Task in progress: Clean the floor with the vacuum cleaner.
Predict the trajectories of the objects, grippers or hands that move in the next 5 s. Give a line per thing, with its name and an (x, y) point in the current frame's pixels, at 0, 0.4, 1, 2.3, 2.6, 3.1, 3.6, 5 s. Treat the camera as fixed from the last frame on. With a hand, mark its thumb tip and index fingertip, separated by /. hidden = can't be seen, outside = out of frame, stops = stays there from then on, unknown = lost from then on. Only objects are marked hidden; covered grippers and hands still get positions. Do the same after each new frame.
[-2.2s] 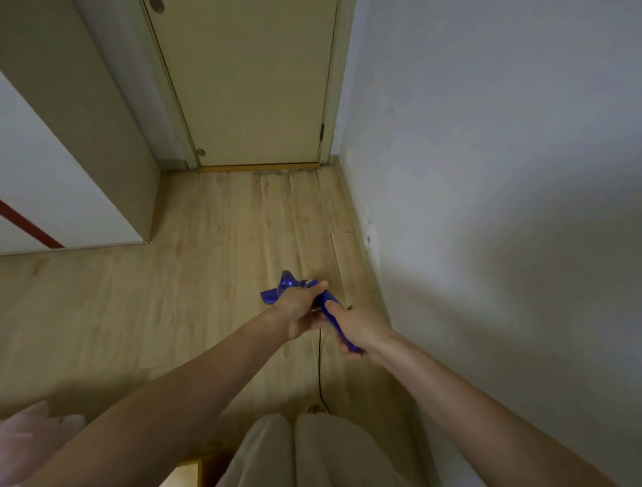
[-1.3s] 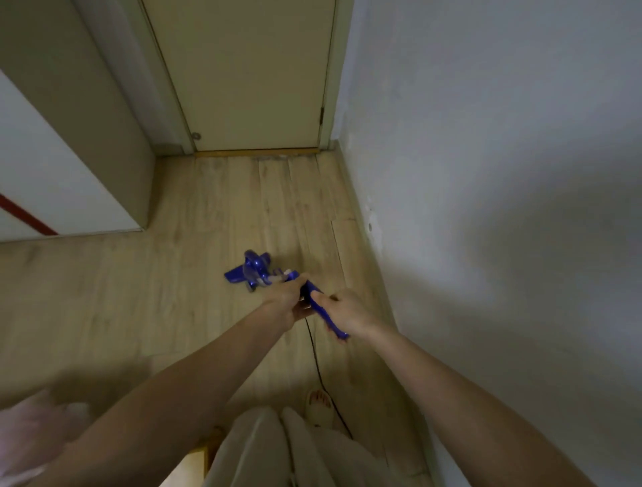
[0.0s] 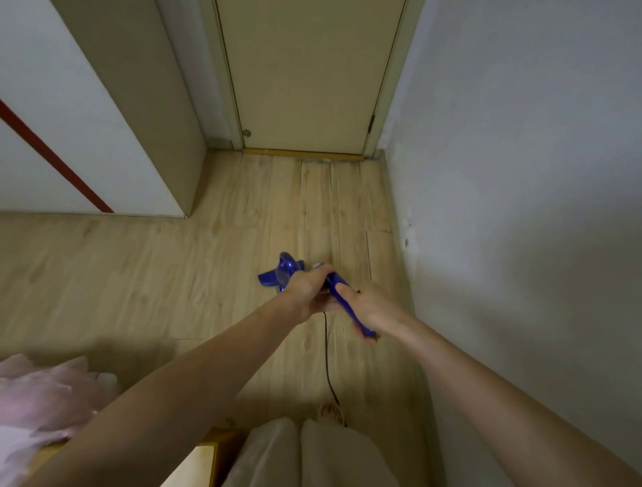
blue corded stick vacuum cleaner: (315, 267) (305, 354) (292, 284) (278, 121) (284, 121) (290, 137) (280, 166) (303, 96)
left hand: (337, 270)/(334, 278) (324, 340)/(322, 349) (311, 288)/(309, 298) (289, 128)/(289, 139) (297, 128)/(297, 139) (304, 146)/(302, 158) (291, 172)/(290, 186) (316, 107)/(314, 117)
right hand: (338, 282)/(346, 312) (313, 361)/(311, 401) (297, 305)/(296, 327) (279, 130)/(278, 149) (288, 129)/(286, 147) (293, 141)/(289, 159) (277, 173)/(273, 193) (304, 103)/(302, 115)

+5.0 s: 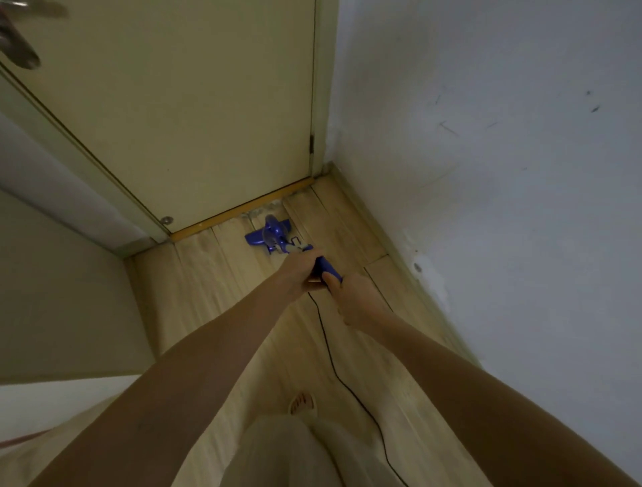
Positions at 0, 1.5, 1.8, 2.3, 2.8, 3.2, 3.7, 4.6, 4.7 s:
blue corded stick vacuum cleaner: (304, 248) (371, 341) (333, 254) (311, 206) (342, 230) (396, 319) (424, 457) (356, 238) (351, 224)
left hand: (328, 252)/(324, 258) (393, 340)/(389, 352) (350, 253)/(351, 267) (329, 213)/(327, 222) (368, 237)/(363, 245) (419, 324)/(410, 327) (435, 432)/(429, 444) (371, 243)/(367, 253) (367, 231)/(361, 238)
right hand: (324, 272)/(333, 296) (390, 379)/(384, 413) (349, 279)/(344, 304) (325, 232)/(327, 253) (374, 256)/(376, 277) (421, 355)/(435, 397) (433, 483)/outside (363, 266)/(359, 288) (358, 252)/(355, 274)

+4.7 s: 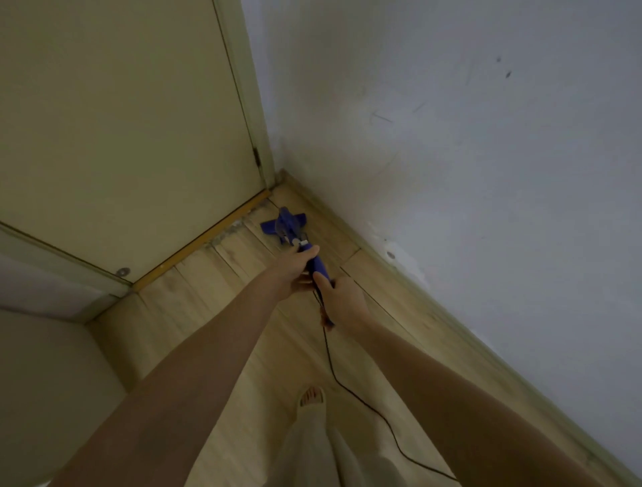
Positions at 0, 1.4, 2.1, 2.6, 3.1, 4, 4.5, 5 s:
blue corded stick vacuum cleaner: (302, 244) (303, 195) (367, 264) (422, 418) (364, 381) (310, 319) (263, 383) (284, 322)
left hand: (321, 247)/(318, 254) (320, 199)/(317, 207) (389, 267)/(385, 274) (444, 423)/(432, 421) (378, 390)/(371, 388) (328, 331)/(327, 335) (285, 381)/(285, 377) (299, 333)/(293, 332)
right hand: (315, 274)/(319, 297) (319, 215)/(327, 236) (392, 293)/(406, 322) (459, 484)/outside (366, 439)/(361, 458) (307, 362)/(306, 391) (223, 437)/(203, 470) (260, 366)/(247, 395)

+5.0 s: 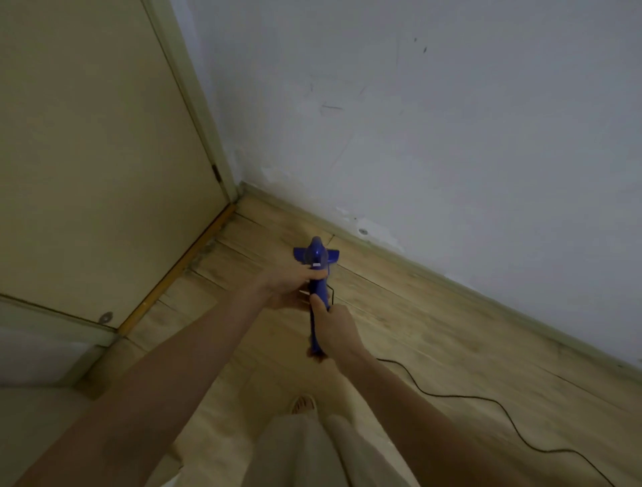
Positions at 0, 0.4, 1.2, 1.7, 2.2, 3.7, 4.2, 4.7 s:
blue corded stick vacuum cleaner: (317, 265) (362, 300) outside (358, 341) (381, 307) (253, 320) (132, 324) (137, 349)
left hand: (329, 275)/(320, 283) (381, 308)/(377, 312) unknown
right hand: (314, 295)/(312, 317) (371, 334)/(370, 364) outside (361, 387)/(345, 413) (400, 338)/(392, 370) (268, 313)/(295, 331) (162, 328)/(185, 352) (167, 349)/(193, 368)

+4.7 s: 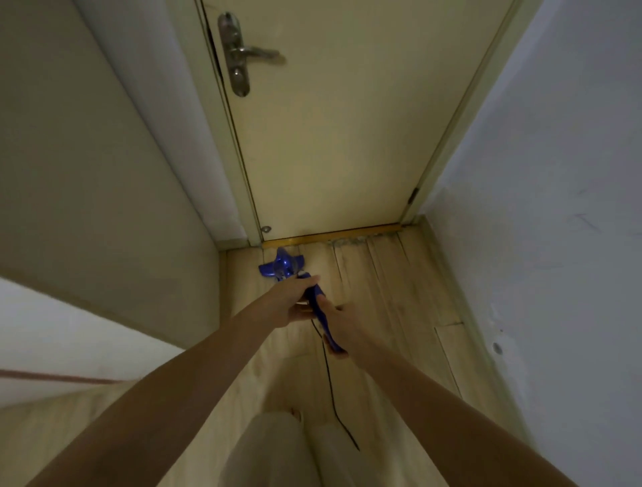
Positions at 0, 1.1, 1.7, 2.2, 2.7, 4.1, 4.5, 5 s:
blue corded stick vacuum cleaner: (303, 276) (293, 376) (202, 310) (197, 276) (213, 326) (250, 383) (226, 304) (235, 294)
left hand: (323, 281)/(317, 286) (319, 378)/(311, 376) (218, 312)/(221, 314) (210, 279)/(215, 282) (230, 329)/(235, 334) (271, 384)/(272, 384) (243, 309)/(246, 310) (257, 298)/(255, 303)
right hand: (321, 295)/(321, 322) (326, 399)/(331, 420) (210, 337)/(207, 368) (201, 299)/(199, 326) (223, 354)/(225, 383) (268, 418)/(270, 444) (237, 332)/(238, 359) (248, 318)/(255, 343)

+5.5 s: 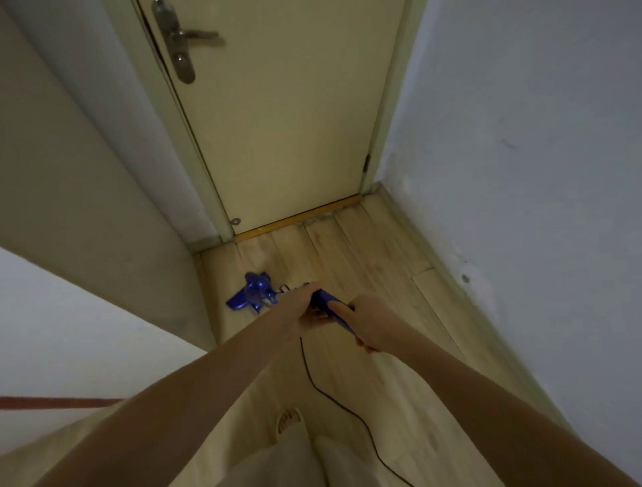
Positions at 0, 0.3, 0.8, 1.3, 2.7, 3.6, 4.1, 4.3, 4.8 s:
blue corded stick vacuum cleaner: (313, 296) (402, 378) outside (410, 426) outside outside outside outside outside
left hand: (328, 286)/(324, 292) (410, 365)/(413, 374) outside (429, 441)/(420, 445) (341, 458)/(346, 466) outside outside outside outside
right hand: (329, 300)/(345, 328) (428, 389)/(448, 434) outside (417, 479)/outside outside outside outside outside outside

